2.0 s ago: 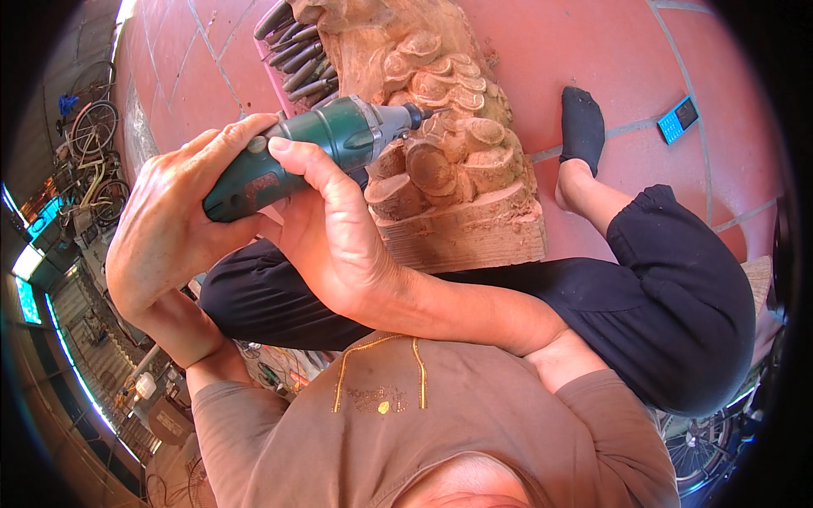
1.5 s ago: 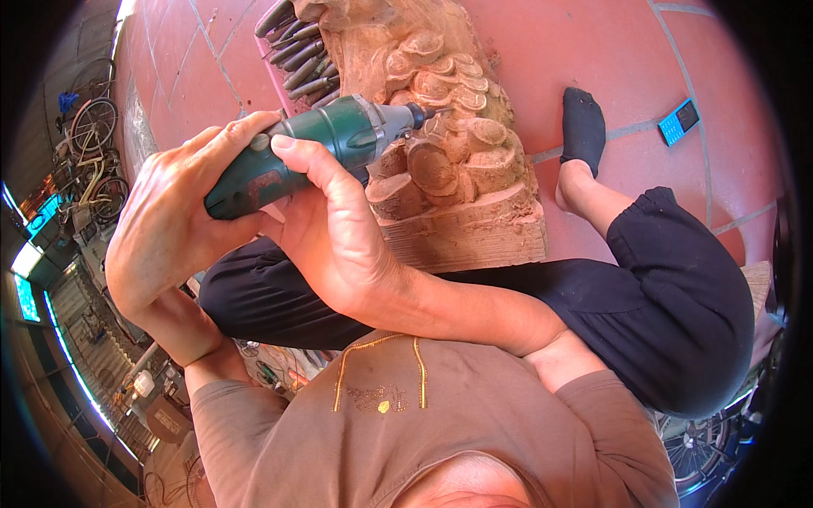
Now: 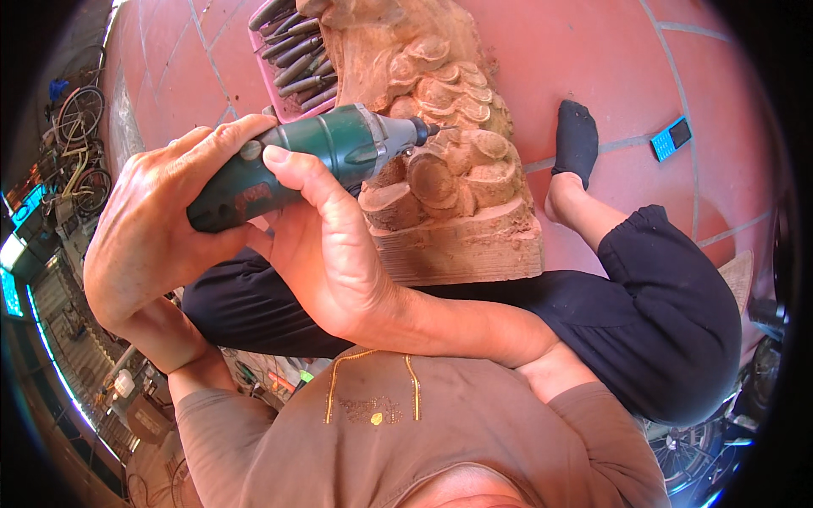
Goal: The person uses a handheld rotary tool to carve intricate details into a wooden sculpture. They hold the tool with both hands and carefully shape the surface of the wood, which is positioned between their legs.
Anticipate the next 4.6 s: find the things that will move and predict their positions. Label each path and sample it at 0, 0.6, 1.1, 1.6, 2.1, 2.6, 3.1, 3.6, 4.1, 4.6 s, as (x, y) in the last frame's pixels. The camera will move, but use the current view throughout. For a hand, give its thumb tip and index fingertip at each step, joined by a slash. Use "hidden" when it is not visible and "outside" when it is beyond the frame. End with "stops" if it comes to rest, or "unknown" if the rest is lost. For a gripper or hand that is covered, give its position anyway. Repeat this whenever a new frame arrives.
green handheld rotary tool: (309, 160) (304, 163) (300, 165) (295, 168) (295, 166) (298, 162) (303, 156) (300, 159) (292, 167) (275, 180)
left hand: (237, 225)/(264, 116) (234, 225)/(266, 118) (232, 227)/(261, 118) (230, 235)/(253, 126) (230, 239)/(250, 126) (232, 230)/(260, 119) (237, 227)/(262, 114) (233, 229)/(259, 116) (223, 238)/(248, 126) (218, 255)/(223, 143)
right hand: (280, 155)/(262, 142) (278, 153)/(263, 144) (273, 156)/(258, 146) (265, 165)/(249, 152) (267, 164)/(245, 155) (270, 159)/(254, 149) (281, 146)/(259, 138) (276, 150)/(257, 141) (265, 162)/(245, 152) (230, 196)/(220, 174)

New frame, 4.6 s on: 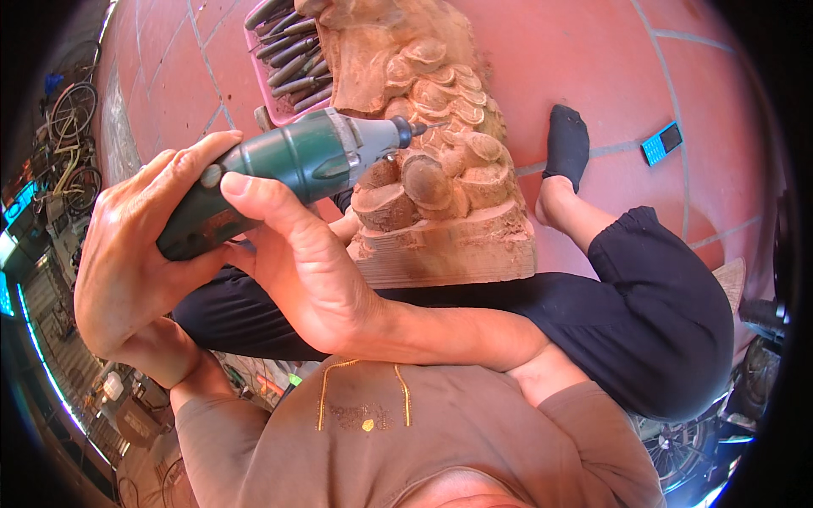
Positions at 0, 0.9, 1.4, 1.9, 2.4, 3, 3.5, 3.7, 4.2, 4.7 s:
green handheld rotary tool: (282, 171) (278, 198) (302, 196) (297, 195) (306, 164) (311, 154) (311, 150) (308, 150) (301, 151) (291, 158)
left hand: (217, 250)/(229, 132) (225, 266)/(229, 172) (251, 268)/(258, 169) (231, 265)/(254, 151) (190, 252)/(257, 108) (186, 244)/(268, 100) (183, 233)/(269, 92) (186, 227)/(266, 91) (183, 233)/(263, 98) (181, 252)/(250, 107)
right hand: (238, 184)/(224, 164) (237, 224)/(224, 199) (270, 218)/(247, 199) (269, 204)/(245, 188) (305, 147)/(234, 139) (315, 126)/(241, 125) (322, 117)/(246, 115) (317, 119)/(242, 118) (304, 122)/(236, 121) (295, 132)/(227, 129)

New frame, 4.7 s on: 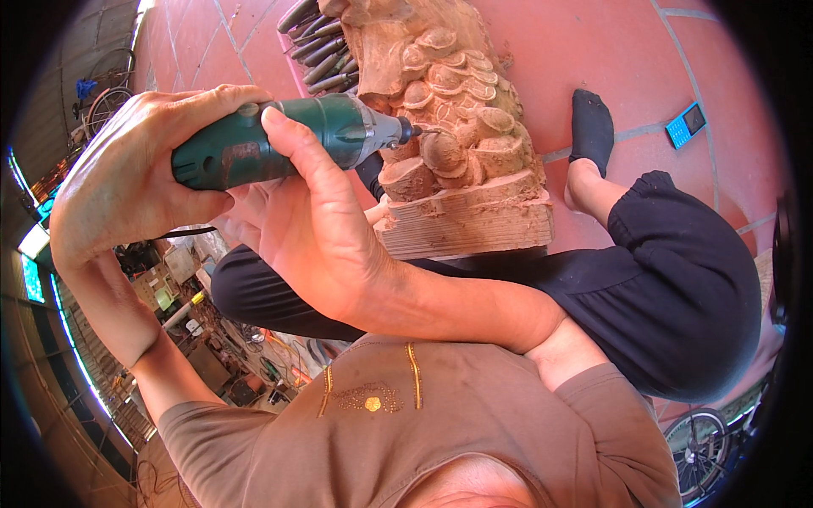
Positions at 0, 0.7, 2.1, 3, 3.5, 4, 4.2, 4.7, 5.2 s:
green handheld rotary tool: (292, 137) (296, 141) (283, 196) (289, 200) (288, 194) (285, 188) (285, 186) (284, 184) (288, 171)
left hand: (202, 214)/(261, 99) (212, 227)/(256, 110) (225, 253)/(250, 160) (236, 259)/(256, 167) (238, 261)/(256, 162) (234, 246)/(256, 158) (235, 247)/(254, 156) (231, 246)/(252, 155) (235, 233)/(255, 142)
right hand: (283, 112)/(242, 117) (277, 126)/(242, 131) (257, 193)/(236, 192) (262, 198)/(247, 197) (261, 193)/(244, 193) (261, 186)/(245, 189) (259, 185)/(243, 188) (256, 184)/(241, 185) (258, 172)/(250, 170)

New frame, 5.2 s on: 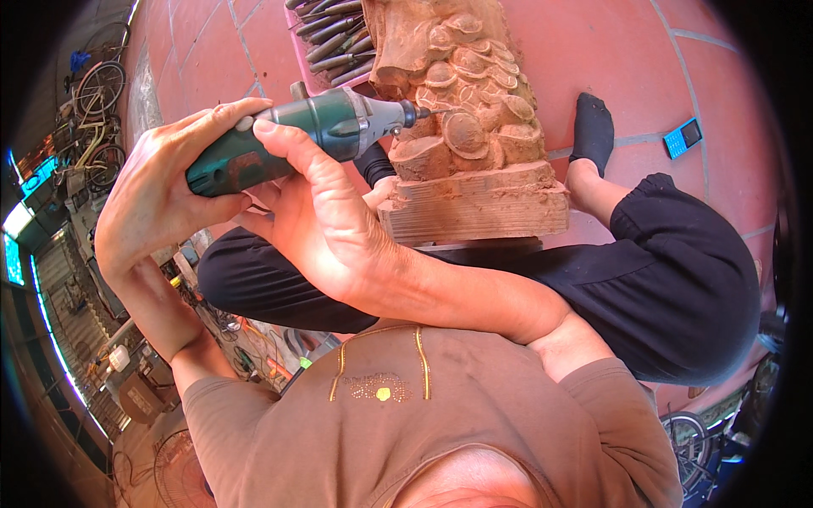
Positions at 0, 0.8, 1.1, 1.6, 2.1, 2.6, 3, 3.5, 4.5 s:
green handheld rotary tool: (300, 135) (312, 122) (322, 112) (332, 101) (330, 99) (321, 103) (313, 110) (303, 122) (293, 153)
left hand: (230, 204)/(265, 102) (233, 190)/(278, 86) (233, 177)/(290, 71) (232, 162)/(301, 60) (220, 161)/(301, 55) (223, 164)/(291, 62) (212, 183)/(276, 69) (218, 188)/(268, 83) (223, 220)/(262, 114)
right hand: (271, 128)/(257, 129) (284, 113)/(275, 113) (299, 93)/(280, 94) (318, 77)/(281, 80) (321, 71)/(279, 75) (310, 78)/(270, 83) (295, 89)/(266, 96) (282, 103)/(263, 114) (269, 146)/(246, 151)

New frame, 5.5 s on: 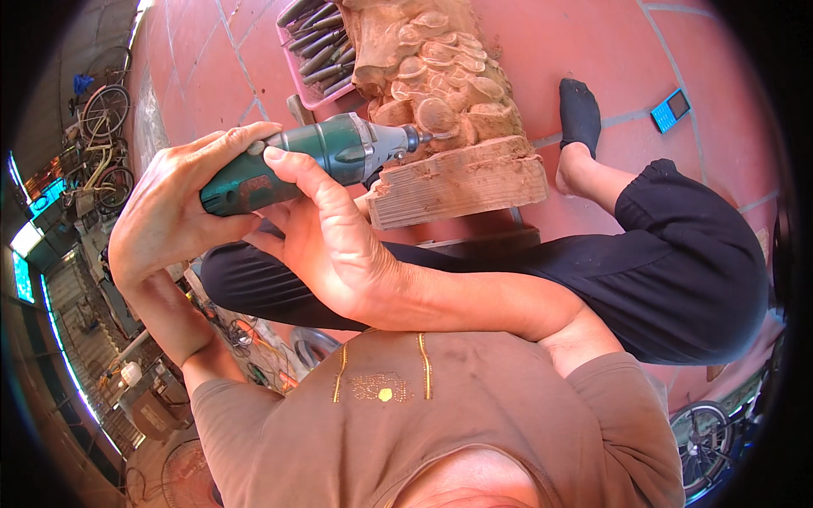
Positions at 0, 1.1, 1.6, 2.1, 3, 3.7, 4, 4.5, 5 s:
green handheld rotary tool: (306, 157) (304, 160) (296, 163) (288, 163) (330, 92) (338, 85) (341, 84) (341, 88) (330, 101)
left hand: (241, 218)/(274, 124) (244, 219)/(273, 129) (238, 222)/(262, 134) (230, 227)/(254, 132) (224, 156)/(293, 50) (242, 136)/(311, 42) (247, 134)/(314, 44) (248, 142)/(319, 46) (243, 153)/(303, 54)
right hand: (277, 154)/(264, 153) (275, 157)/(263, 158) (269, 161)/(253, 163) (258, 160)/(243, 164) (343, 53)/(273, 60) (348, 52)/(273, 58) (359, 50)/(278, 54) (359, 52)/(275, 61) (347, 63)/(266, 70)

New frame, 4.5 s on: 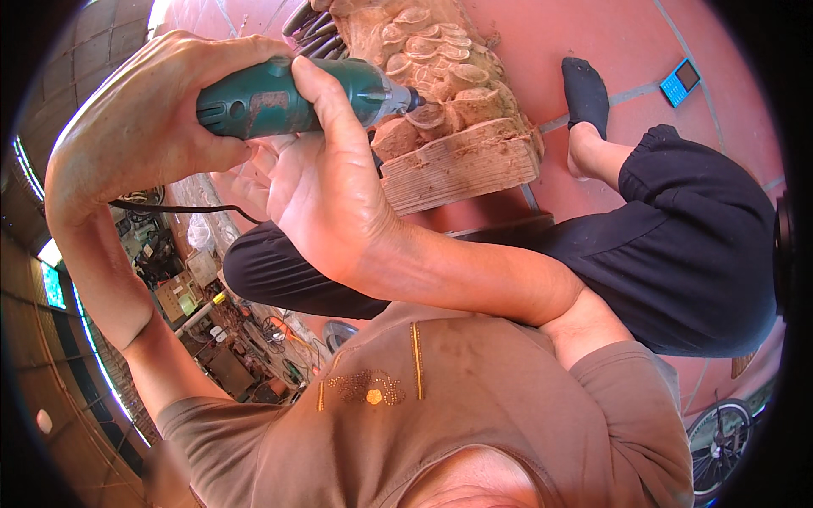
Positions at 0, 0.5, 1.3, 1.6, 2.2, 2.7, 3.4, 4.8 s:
green handheld rotary tool: (310, 95) (302, 108) (302, 120) (298, 129) (305, 115) (305, 97) (303, 95) (279, 158)
left hand: (237, 151)/(286, 61) (235, 161)/(274, 70) (235, 182)/(274, 86) (221, 195)/(264, 98) (222, 180)/(272, 83) (224, 157)/(277, 67) (226, 152)/(275, 61) (257, 225)/(240, 148)
right hand: (316, 62)/(251, 80) (305, 74)/(246, 89) (297, 90)/(243, 105) (286, 103)/(236, 119) (297, 89)/(249, 106) (308, 65)/(259, 74) (304, 60)/(250, 72) (247, 185)/(248, 169)

